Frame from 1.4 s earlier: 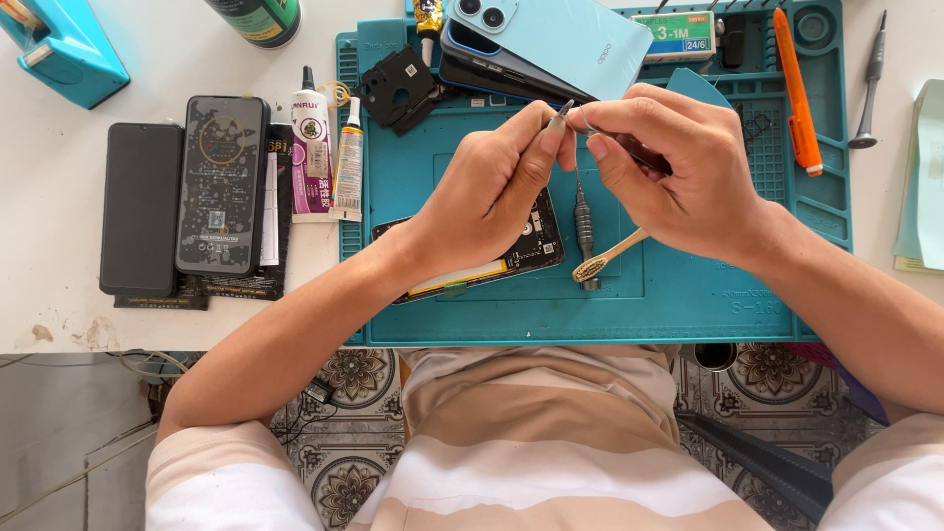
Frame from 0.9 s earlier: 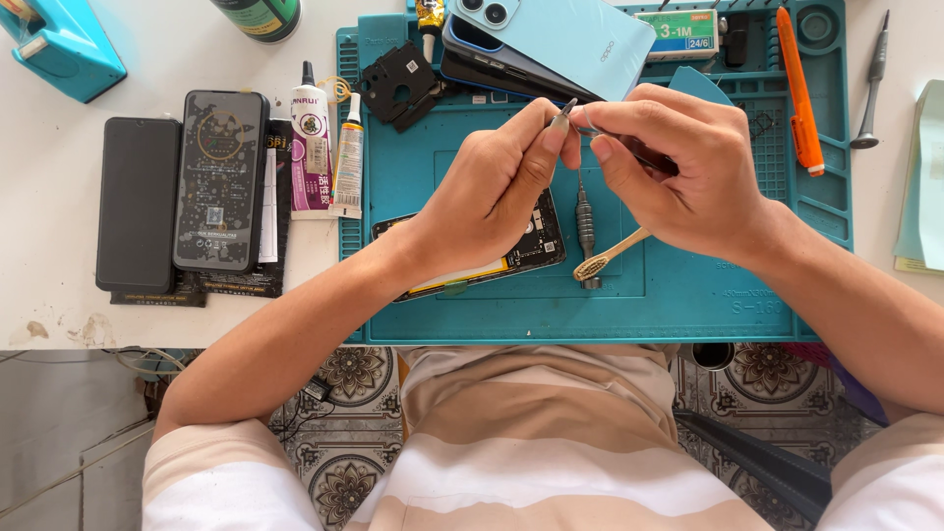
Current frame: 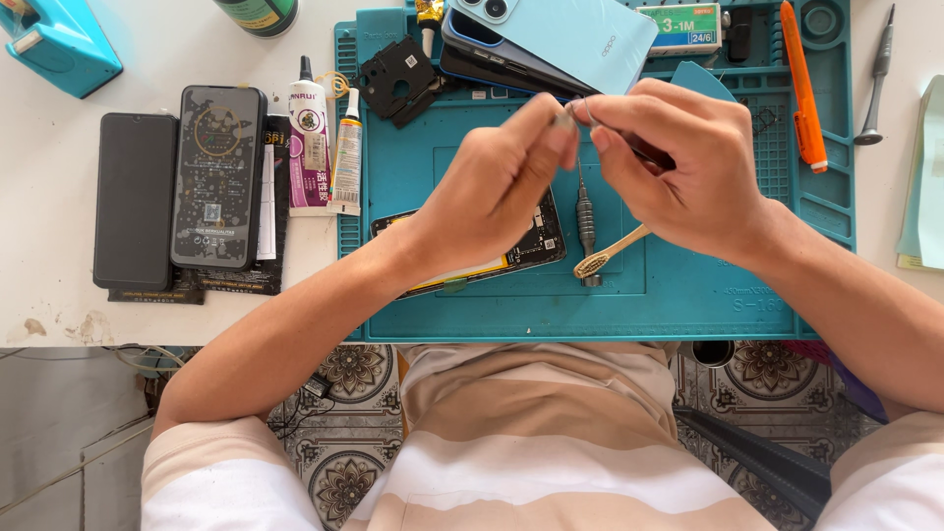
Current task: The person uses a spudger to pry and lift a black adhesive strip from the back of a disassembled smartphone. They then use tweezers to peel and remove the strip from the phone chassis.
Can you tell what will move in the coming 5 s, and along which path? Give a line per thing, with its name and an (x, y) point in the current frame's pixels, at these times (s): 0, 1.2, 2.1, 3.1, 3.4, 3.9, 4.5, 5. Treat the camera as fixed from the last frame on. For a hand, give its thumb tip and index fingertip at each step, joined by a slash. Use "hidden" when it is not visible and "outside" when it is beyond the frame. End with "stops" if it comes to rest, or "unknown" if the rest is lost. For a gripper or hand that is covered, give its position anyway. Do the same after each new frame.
thin metal blade tool (spudger) with dark handle: (562, 119) (577, 144) (571, 133) (573, 131) (575, 135) (575, 135) (569, 133) (557, 111)
curved metal tweezers: (643, 148) (650, 139) (652, 125) (655, 123) (657, 117) (662, 116) (665, 120) (644, 142)
left hand: (562, 136)/(557, 160) (583, 158)/(597, 144) (575, 145)/(594, 119) (574, 145)/(586, 114) (572, 153)/(595, 107) (577, 148)/(593, 111) (572, 144)/(582, 105) (557, 128)/(561, 97)
right hand: (599, 130)/(583, 108) (607, 132)/(603, 134) (601, 125)/(599, 122) (602, 125)/(600, 123) (605, 119)/(605, 123) (607, 118)/(611, 129) (607, 119)/(609, 132) (599, 145)/(595, 145)

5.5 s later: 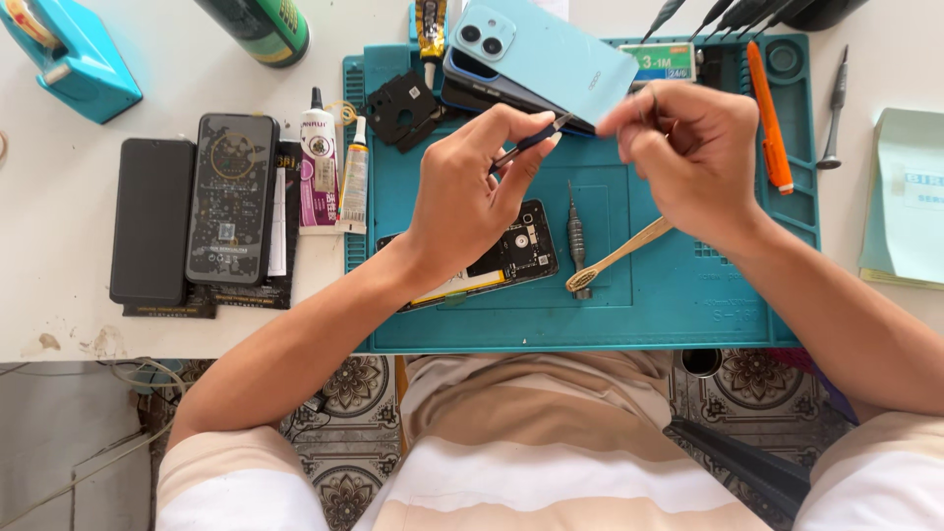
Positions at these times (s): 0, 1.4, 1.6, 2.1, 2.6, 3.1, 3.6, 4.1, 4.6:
thin metal blade tool (spudger) with dark handle: (531, 142) (549, 151) (536, 134) (553, 126) stops
curved metal tweezers: (671, 130) (646, 133) (641, 131) (639, 148) stops
left hand: (548, 145)/(545, 121) (563, 159)/(565, 134) (551, 139)/(562, 103) (547, 141)/(562, 106) (543, 148)/(558, 109) (544, 148)/(559, 108) (542, 150)/(561, 110) (549, 154)/(566, 119) (547, 145)/(556, 111)
right hand: (640, 131)/(613, 132) (605, 132)/(603, 131) (612, 126)/(590, 111) (592, 142)/(574, 107) (597, 135)/(576, 102) (589, 140)/(572, 100) (588, 140)/(577, 99) (597, 130)/(581, 105) (594, 141)/(579, 100)

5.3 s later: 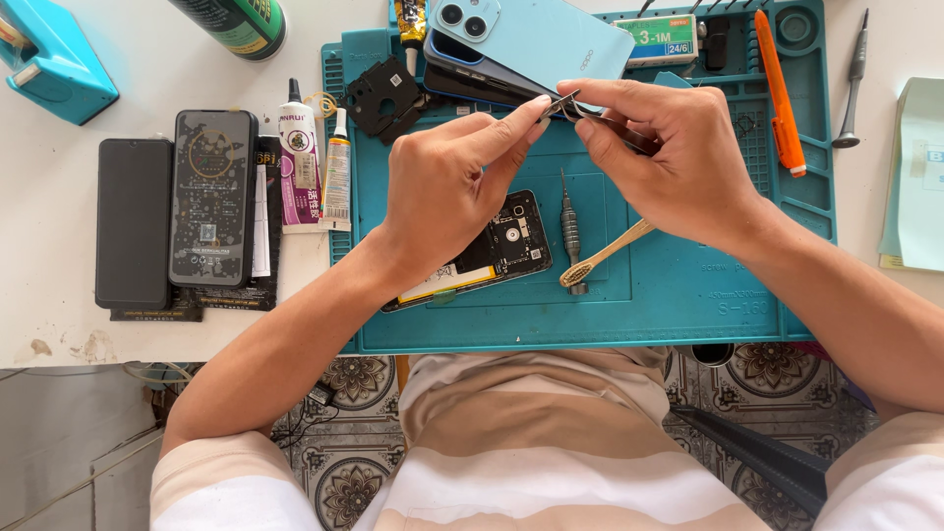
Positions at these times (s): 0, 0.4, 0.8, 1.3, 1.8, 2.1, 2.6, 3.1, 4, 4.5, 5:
thin metal blade tool (spudger) with dark handle: (549, 111) (549, 113) (554, 119) (559, 136) (563, 149) (565, 153) (563, 151) (565, 158) (562, 145) (558, 143) (555, 144)
left hand: (533, 136)/(549, 93) (531, 143)/(551, 98) (536, 143)/(555, 104) (550, 152)/(555, 126) (553, 164)/(560, 142) (553, 167)/(562, 146) (552, 165)/(558, 146) (557, 172)/(564, 149) (552, 159)/(554, 138) (549, 154)/(549, 135) (548, 153)/(545, 136)
right hand: (585, 127)/(565, 84) (585, 129)/(565, 90) (585, 117)/(570, 96) (586, 130)/(594, 121) (592, 144)/(591, 142) (591, 144)/(591, 149) (587, 142)/(590, 142) (591, 146)/(596, 153) (594, 140)/(591, 147) (608, 128)/(600, 130) (590, 134)/(590, 133)

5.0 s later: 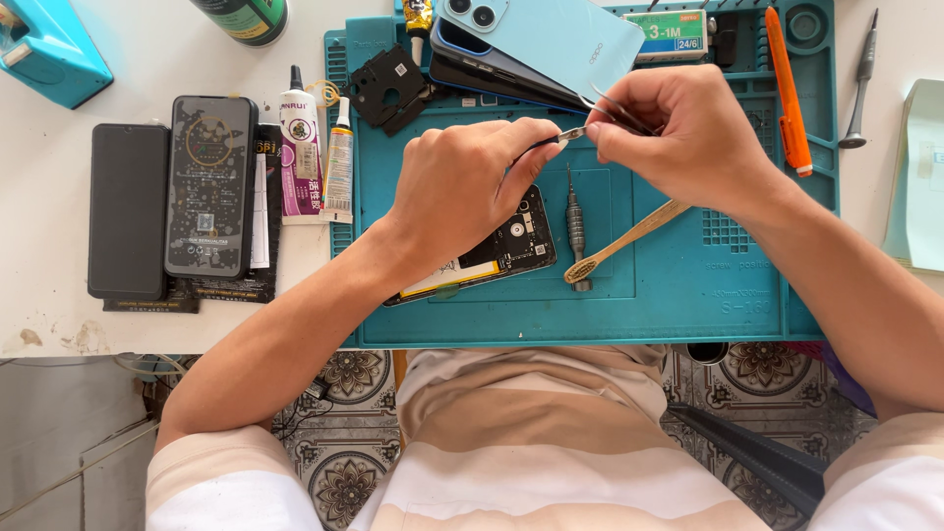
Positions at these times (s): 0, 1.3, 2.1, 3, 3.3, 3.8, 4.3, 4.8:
curved metal tweezers: (631, 121) (629, 122) (632, 119) (631, 110) (636, 117) (636, 129) (648, 126) (653, 124)
right hand: (596, 130)/(596, 129) (593, 137)/(596, 135) (600, 132)/(594, 128) (599, 114)/(591, 119) (596, 126)/(592, 113) (593, 147)/(602, 136) (602, 145)/(614, 133) (602, 143)/(622, 134)

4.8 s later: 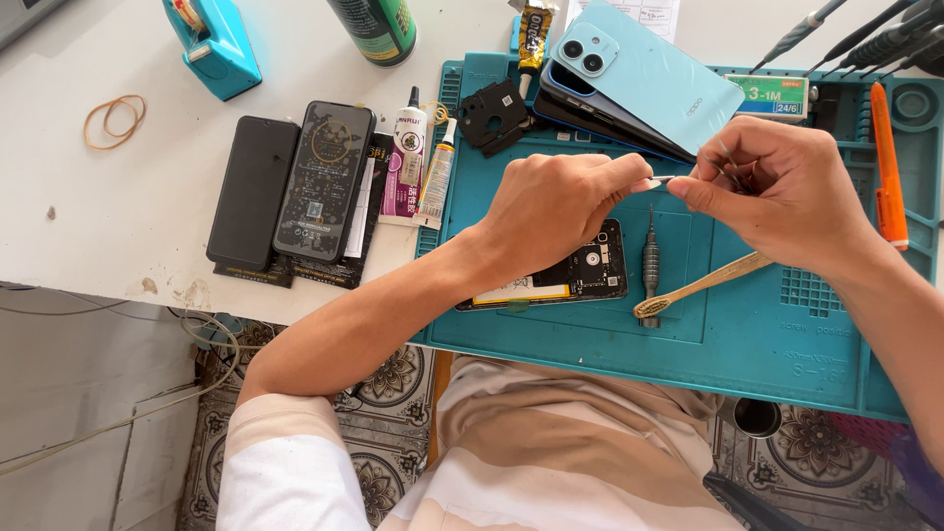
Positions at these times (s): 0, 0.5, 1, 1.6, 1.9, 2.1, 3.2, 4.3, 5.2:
thin metal blade tool (spudger) with dark handle: (652, 181) (654, 182) (656, 179) (635, 160) (635, 163) (633, 164) (644, 172) (644, 190) (642, 190)
curved metal tweezers: (736, 178) (727, 177) (738, 173) (763, 155) (737, 164) (730, 166) (731, 172) (689, 197) (682, 197)
left hand: (635, 184)/(638, 180) (629, 186)/(638, 181) (636, 181)/(642, 175) (626, 162)/(617, 160) (631, 173)/(625, 156) (633, 174)/(625, 155) (637, 181)/(636, 162) (642, 195)/(616, 195) (641, 193)/(611, 199)
right hand: (681, 190)/(702, 184) (681, 189)/(691, 178) (685, 186)/(702, 177) (705, 144)/(691, 148) (692, 162)/(680, 156) (689, 167)/(681, 158) (689, 172)/(691, 163) (673, 201)/(687, 185) (677, 203)/(684, 185)

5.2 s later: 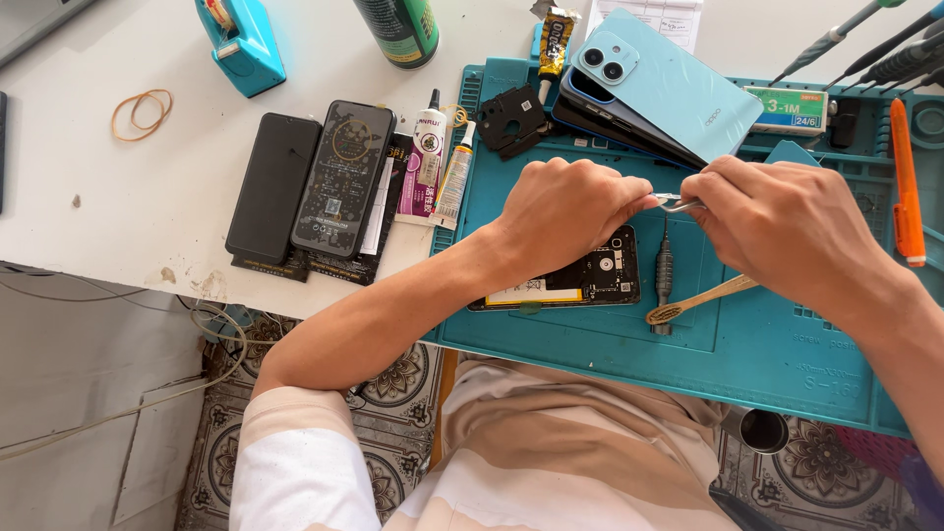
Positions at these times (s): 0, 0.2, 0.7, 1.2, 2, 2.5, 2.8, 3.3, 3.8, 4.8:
thin metal blade tool (spudger) with dark handle: (656, 198) (657, 190) (648, 176) (643, 164) (642, 160) (651, 163) (654, 161) (662, 162) (652, 155) (653, 156)
curved metal tweezers: (696, 207) (701, 196) (746, 163) (719, 166) (712, 179) (711, 178) (718, 175) (727, 165) (715, 176) (716, 173)
left hand: (656, 200)/(625, 206) (653, 195)/(632, 193) (645, 176)/(616, 179) (638, 168)/(615, 164) (643, 173)/(629, 154) (650, 177)/(637, 158) (647, 174)/(637, 156) stops
right hand: (691, 212)/(699, 194) (695, 203)/(708, 186) (707, 164)/(716, 154) (698, 175)/(700, 157) (696, 167)/(672, 174) (694, 167)/(683, 184) (705, 161)/(694, 181) (726, 148)/(715, 165) (708, 164)/(680, 179) (705, 161)/(687, 182)

